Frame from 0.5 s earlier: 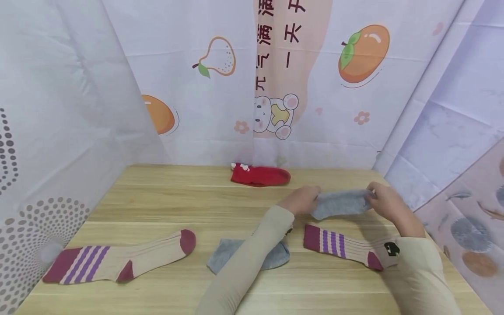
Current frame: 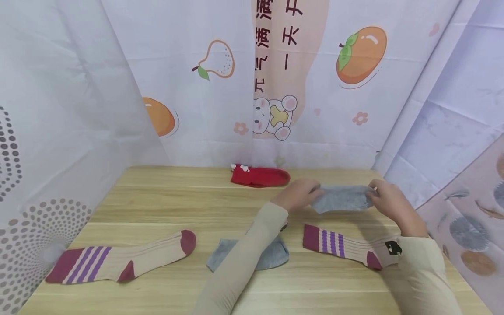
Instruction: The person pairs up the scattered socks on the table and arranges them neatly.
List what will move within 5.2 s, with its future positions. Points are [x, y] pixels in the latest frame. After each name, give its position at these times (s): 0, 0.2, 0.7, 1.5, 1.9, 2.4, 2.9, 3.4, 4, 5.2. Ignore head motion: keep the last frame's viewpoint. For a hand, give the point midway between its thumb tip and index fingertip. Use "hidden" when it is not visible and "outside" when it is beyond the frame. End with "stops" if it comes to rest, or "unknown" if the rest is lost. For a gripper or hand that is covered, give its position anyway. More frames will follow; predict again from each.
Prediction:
gray ankle sock: [343, 199] [340, 196] [319, 200] [289, 211] [266, 225] [252, 242] [250, 251] [251, 253] [256, 250] [261, 217]
gray ankle sock: [258, 255] [258, 255] [258, 255] [258, 255] [258, 255] [258, 255] [258, 255] [258, 255] [248, 273] [255, 233]
left hand: [319, 196] [316, 194] [288, 198] [255, 214] [232, 228] [222, 241] [219, 249] [217, 252] [241, 269] [250, 232]
right hand: [368, 194] [367, 193] [348, 193] [320, 207] [298, 220] [282, 234] [276, 242] [279, 243] [263, 269] [268, 234]

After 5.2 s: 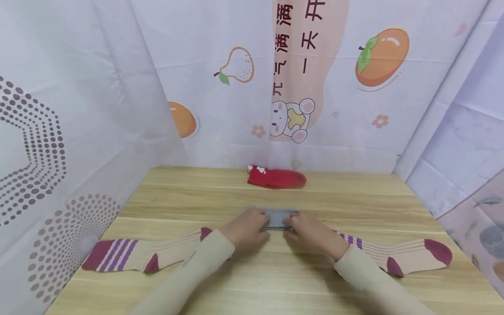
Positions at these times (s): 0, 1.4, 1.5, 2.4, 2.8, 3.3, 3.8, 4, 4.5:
gray ankle sock: [278, 218] [274, 194] stops
gray ankle sock: [278, 228] [277, 200] hidden hidden hidden hidden hidden hidden hidden
beige sock with purple stripes: [150, 254] [150, 254] [150, 254] [150, 254] [148, 252] [150, 254] [159, 244] [167, 240] [199, 242]
left hand: [267, 233] [258, 213] [254, 216] [155, 225] [120, 239] [117, 245] [123, 237] [126, 234] [154, 234]
right hand: [285, 235] [282, 217] [276, 220] [199, 233] [195, 235] [202, 245] [208, 238] [217, 238] [263, 236]

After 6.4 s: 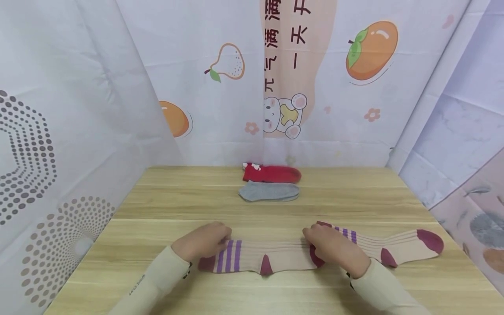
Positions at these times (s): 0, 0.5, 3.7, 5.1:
beige sock with purple stripes: [265, 256] [264, 258] [254, 268] [254, 268]
beige sock with purple stripes: [383, 247] [383, 247] [387, 230] [327, 206]
left hand: [223, 248] [222, 248] [342, 227] [265, 205]
right hand: [312, 249] [314, 243] [435, 210] [385, 196]

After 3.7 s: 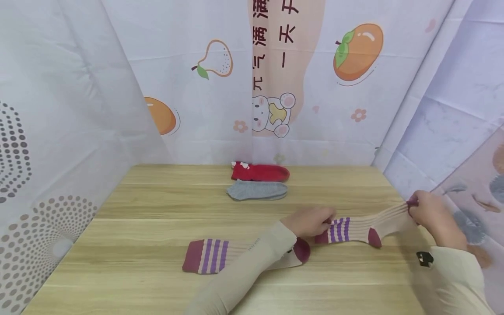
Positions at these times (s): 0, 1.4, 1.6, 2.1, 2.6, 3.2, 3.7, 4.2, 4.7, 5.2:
beige sock with purple stripes: [241, 254] [241, 254] [241, 254] [241, 254] [241, 254] [241, 254] [241, 254] [241, 254] [241, 254] [228, 282]
beige sock with purple stripes: [371, 227] [313, 205] [299, 212] [267, 231] [253, 249] [252, 253] stops
left hand: [328, 226] [252, 204] [237, 212] [203, 233] [193, 250] [195, 254] [197, 254] [190, 253] [194, 253] [226, 277]
right hand: [416, 208] [369, 195] [355, 200] [321, 218] [304, 234] [299, 244] [299, 246] [301, 244] [298, 247] [273, 266]

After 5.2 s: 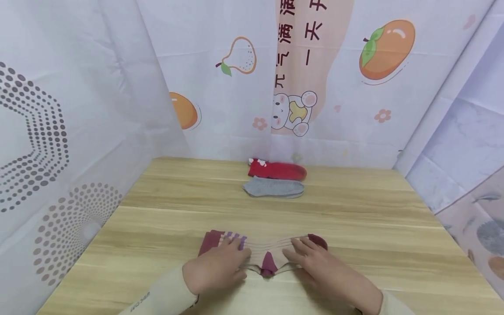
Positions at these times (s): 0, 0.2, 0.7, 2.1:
beige sock with purple stripes: [266, 273] [269, 276] [270, 263] hidden
beige sock with purple stripes: [267, 251] [268, 250] [271, 241] hidden
left hand: [243, 271] [245, 271] [246, 261] unknown

